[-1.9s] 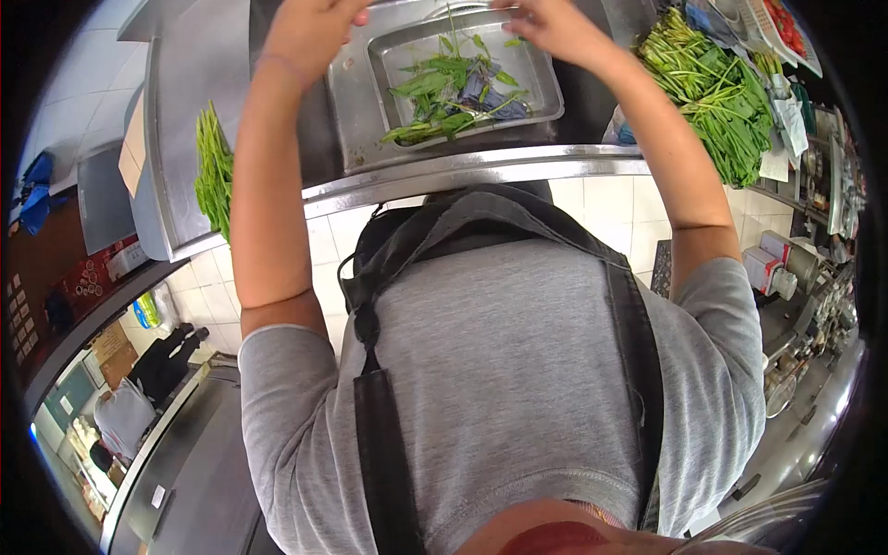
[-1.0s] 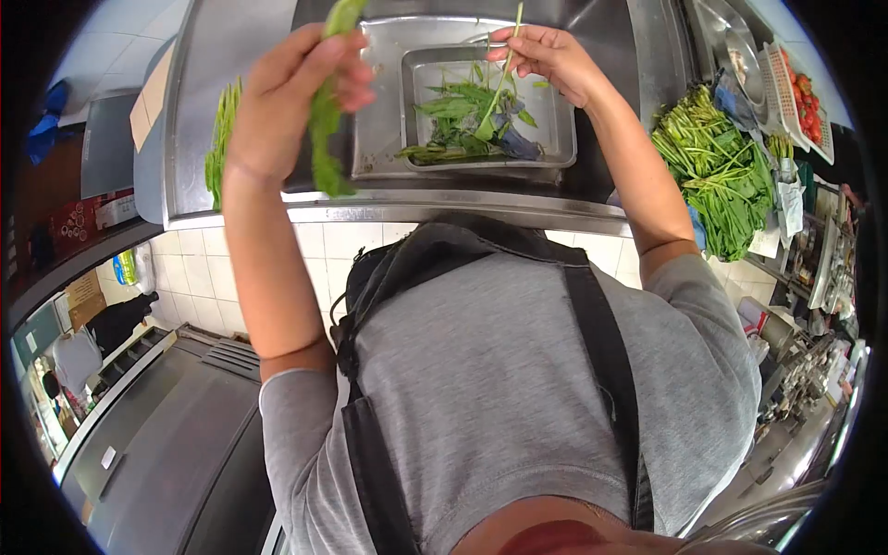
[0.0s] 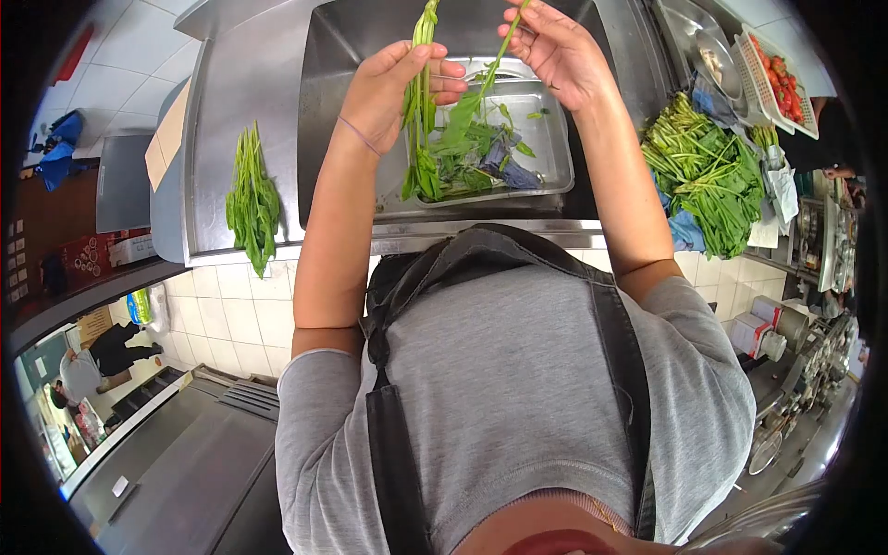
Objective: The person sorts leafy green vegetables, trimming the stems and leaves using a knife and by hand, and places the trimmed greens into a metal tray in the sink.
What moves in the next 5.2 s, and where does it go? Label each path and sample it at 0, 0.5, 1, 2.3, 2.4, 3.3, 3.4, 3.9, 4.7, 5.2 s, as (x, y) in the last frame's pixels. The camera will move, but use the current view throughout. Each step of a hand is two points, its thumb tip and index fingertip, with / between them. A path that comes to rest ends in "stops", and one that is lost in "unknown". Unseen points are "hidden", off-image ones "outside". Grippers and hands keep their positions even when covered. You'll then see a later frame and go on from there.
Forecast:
black-handled kitchen knife: hidden hidden hidden outside outside (471, 48) (494, 76) (494, 82) (505, 83) (477, 108)
small bunch of leafy greens: (420, 104) (441, 96) (534, 88) (776, 209) (768, 196) (594, 114) (563, 121) (491, 129) (522, 128) (554, 137)
left hand: (425, 46)/(443, 53) (452, 41)/(470, 49) (544, 45)/(545, 39) outside outside (483, 120)/(453, 70) (480, 123)/(454, 80) (456, 149)/(460, 116) (495, 120)/(483, 103) (482, 104)/(480, 119)
right hand: (532, 10)/outside (499, 38)/(477, 39) (552, 54)/(534, 54) (793, 196)/(782, 183) (785, 179)/(772, 166) (572, 85)/(552, 99) (535, 90)/(517, 108) (470, 112)/(470, 137) (493, 113)/(488, 125) (528, 107)/(517, 119)

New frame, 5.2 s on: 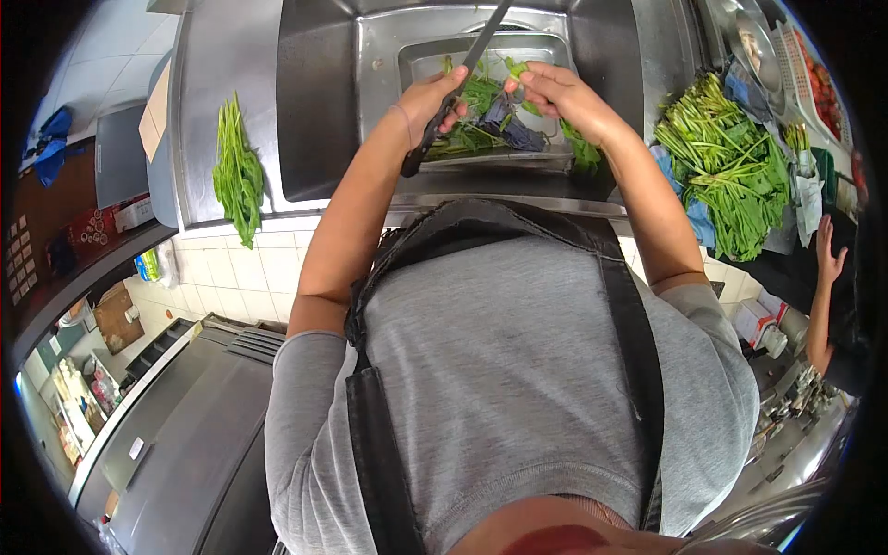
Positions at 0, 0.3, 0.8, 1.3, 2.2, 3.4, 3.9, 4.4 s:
black-handled kitchen knife: (465, 72) (429, 69) (175, 218) (138, 277) (148, 248) (155, 253) (154, 251) (161, 239)
small bunch of leafy greens: (552, 111) (542, 97) (281, 143) (214, 178) (228, 180) hidden hidden hidden
left hand: (469, 69)/(470, 83) (432, 61)/(438, 71) (163, 229)/(189, 199) (134, 288)/(146, 264) (146, 255)/(161, 251) (154, 260)/(167, 256) (153, 258)/(165, 251) (155, 245)/(166, 229)
right hand: (522, 76)/(509, 89) (548, 19)/(523, 16) (276, 37)/(253, 49) (188, 140)/(185, 144) (219, 139)/(213, 136) (215, 141)/(213, 140) (365, 85)/(354, 71) (229, 151)/(221, 152)

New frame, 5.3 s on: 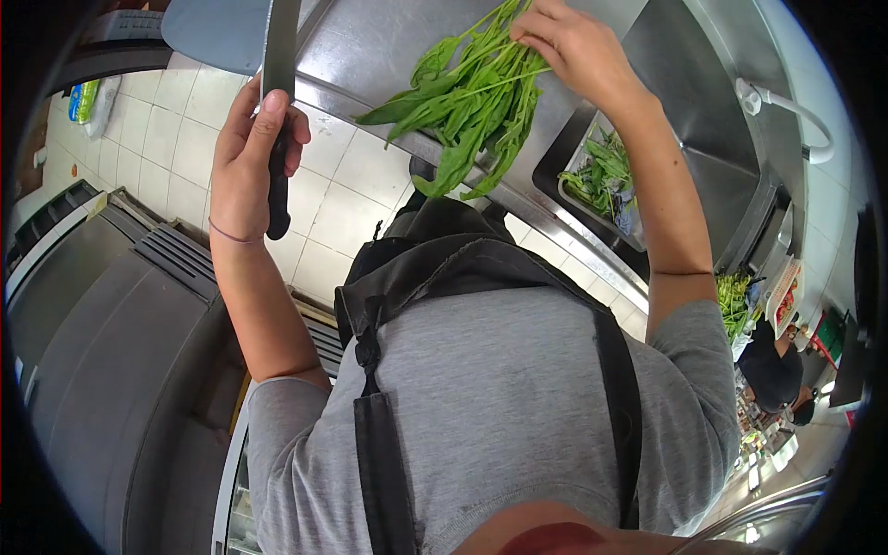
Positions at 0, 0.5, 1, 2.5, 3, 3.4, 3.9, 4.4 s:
black-handled kitchen knife: (277, 80) (275, 87) (272, 94) (257, 190) (265, 186) (319, 151) (512, 132) (623, 189)
left hand: (280, 88)/(291, 72) (278, 95)/(291, 78) (277, 101)/(289, 87) (276, 225)/(277, 190) (286, 224)/(279, 188) (332, 204)/(342, 192) (501, 227)/(489, 211) (610, 267)/(587, 240)
right hand: (529, 41)/(526, 34) (524, 49)/(526, 48) (534, 31)/(531, 23) (493, 78)/(478, 79) (549, 82)/(532, 82) (533, 88)/(500, 82) (656, 180)/(653, 175) (636, 192)/(636, 191)

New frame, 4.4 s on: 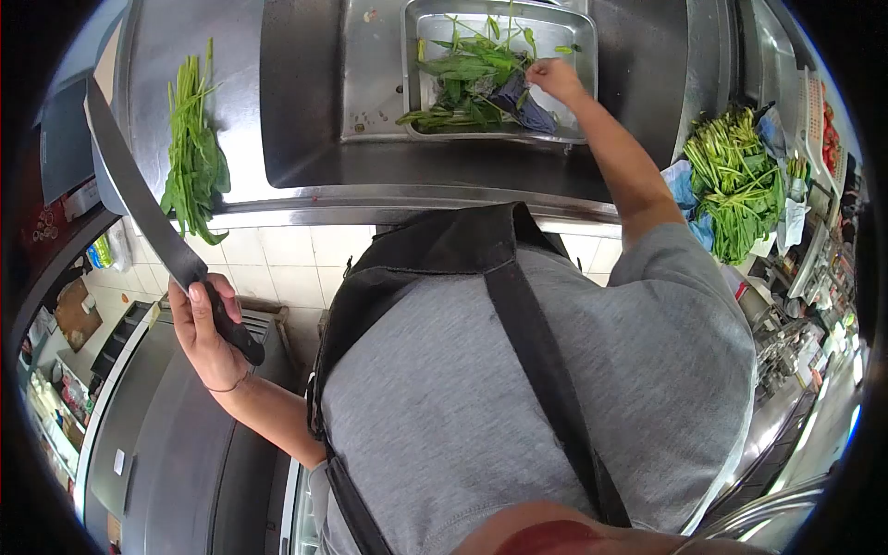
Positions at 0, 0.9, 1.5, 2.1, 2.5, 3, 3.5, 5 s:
black-handled kitchen knife: (158, 230) (204, 209) (219, 223) (250, 191) (549, 95) (594, 97) (564, 101) (342, 102)
short sprig of broad green leaves: hidden (490, 65) (473, 46) (564, 12) (622, 40) (656, 72) (650, 95) outside
left hand: (192, 282)/(201, 260) (238, 261)/(238, 237) (243, 262)/(246, 239) (242, 230)/(259, 186) (510, 152)/(503, 74) (535, 147)/(547, 103) (532, 134)/(547, 77) (325, 117)/(365, 132)
right hand: (528, 77)/(531, 76) (522, 100)/(521, 96) (491, 48)/(489, 42) (566, 41)/(552, 38) (613, 74)/(588, 59) (638, 85)/(617, 69) (623, 96)/(618, 77) (475, 14)/outside

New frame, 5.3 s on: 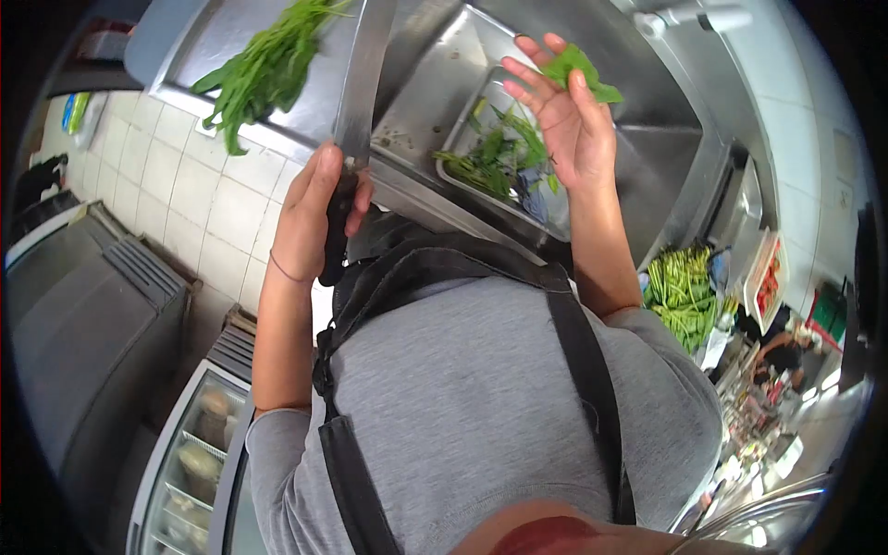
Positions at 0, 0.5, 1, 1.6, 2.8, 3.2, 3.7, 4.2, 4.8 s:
black-handled kitchen knife: (352, 125) (176, 215) (209, 184) (272, 159) (305, 165) (307, 170) (325, 166) (352, 138) (531, 144)
green stalk with a long leaf: hidden hidden hidden hidden hidden hidden (487, 163) (549, 152) (612, 155)
left hand: (329, 137)/(362, 177) (166, 254)/(204, 208) (207, 224)/(234, 181) (277, 191)/(291, 161) (302, 197)/(315, 168) (307, 207)/(317, 175) (327, 200)/(332, 169) (340, 159)/(363, 137) (508, 129)/(505, 199)
right hand: (568, 73)/(552, 34) (327, 26)/outside (565, 162)/(573, 144) (544, 132)/(545, 130) (562, 156)/(566, 147) (502, 151)/(492, 141) (511, 177)/(497, 171) (590, 149)/(577, 140) (652, 178)/(642, 156)

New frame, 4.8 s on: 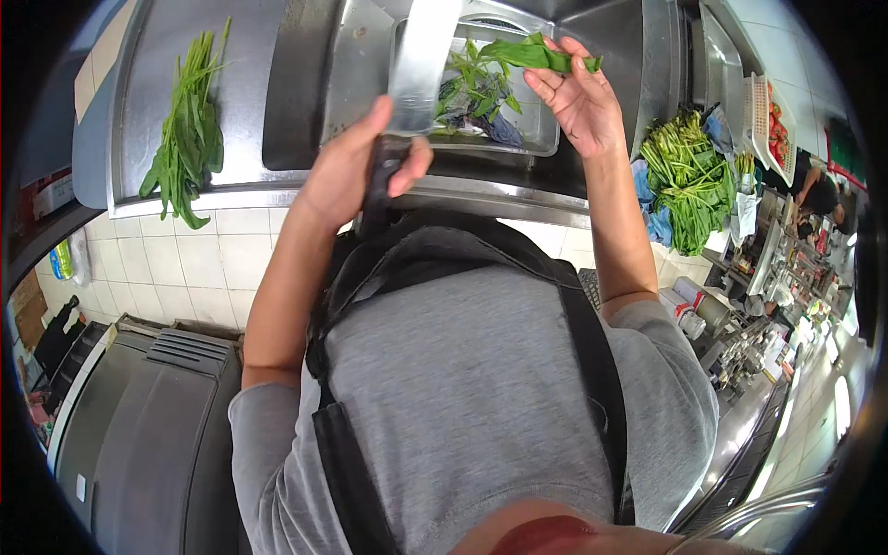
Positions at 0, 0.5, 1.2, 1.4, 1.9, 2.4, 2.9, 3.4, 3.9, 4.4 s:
black-handled kitchen knife: (413, 90) (462, 45) (522, 55) (531, 56) (483, 53) (457, 82) (135, 264) (119, 292) (174, 71) (710, 159)
green stalk with a long leaf: (527, 54) (546, 74) (535, 87) (552, 115) (555, 123) (569, 98) (285, 92) hidden hidden hidden
left hand: (381, 90)/(419, 155) (440, 21)/(504, 40) (514, 38)/(520, 80) (529, 44)/(525, 76) (521, 62)/(509, 67) (452, 66)/(446, 107) (132, 297)/(167, 269) (135, 331)/(169, 319) (170, 173)/(234, 142) (697, 214)/(674, 179)
right hand: (583, 58)/(560, 40) (611, 87)/(585, 62) (531, 83)/(522, 61) (545, 85)/(531, 76) (562, 97)/(550, 96) (637, 84)/(614, 73) (295, 38)/(275, 48) (276, 90)/(291, 53) (579, 172)/(585, 143) (719, 204)/(720, 198)

